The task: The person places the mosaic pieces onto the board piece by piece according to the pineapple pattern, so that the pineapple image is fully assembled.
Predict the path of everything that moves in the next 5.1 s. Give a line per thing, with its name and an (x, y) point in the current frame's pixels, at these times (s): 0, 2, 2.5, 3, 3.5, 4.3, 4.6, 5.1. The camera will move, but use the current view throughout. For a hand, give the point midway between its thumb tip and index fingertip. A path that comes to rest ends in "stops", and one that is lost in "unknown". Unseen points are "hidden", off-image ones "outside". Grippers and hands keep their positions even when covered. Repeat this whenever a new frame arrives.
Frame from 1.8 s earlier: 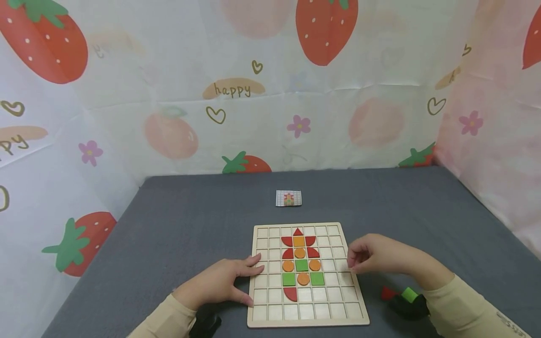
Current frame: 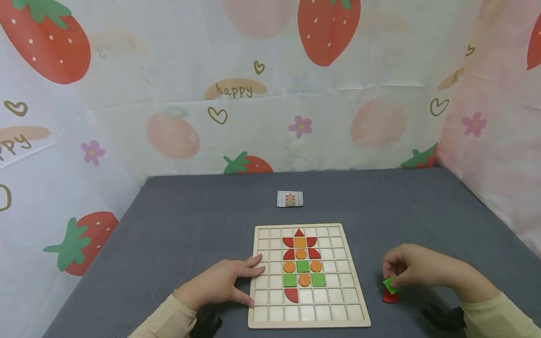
green square mosaic piece: (392, 284) (306, 295) stops
red quarter-circle mosaic piece: (390, 297) (390, 297) (390, 297) (390, 297) (390, 297) (388, 296) (381, 296) (364, 282)
right hand: (379, 277) (301, 283) (302, 282) (312, 269) (350, 267) (378, 287) (374, 285) (353, 272)

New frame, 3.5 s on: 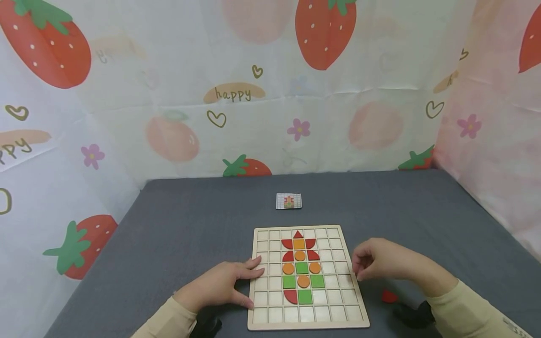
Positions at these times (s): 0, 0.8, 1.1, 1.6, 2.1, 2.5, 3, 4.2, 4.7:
red quarter-circle mosaic piece: (389, 297) (386, 297) (380, 297) (363, 283) (334, 288) (323, 293) (319, 296) (319, 297) hidden
right hand: (348, 269) (377, 288) (373, 286) (352, 273) (326, 274) (317, 280) (313, 283) (308, 289) unknown

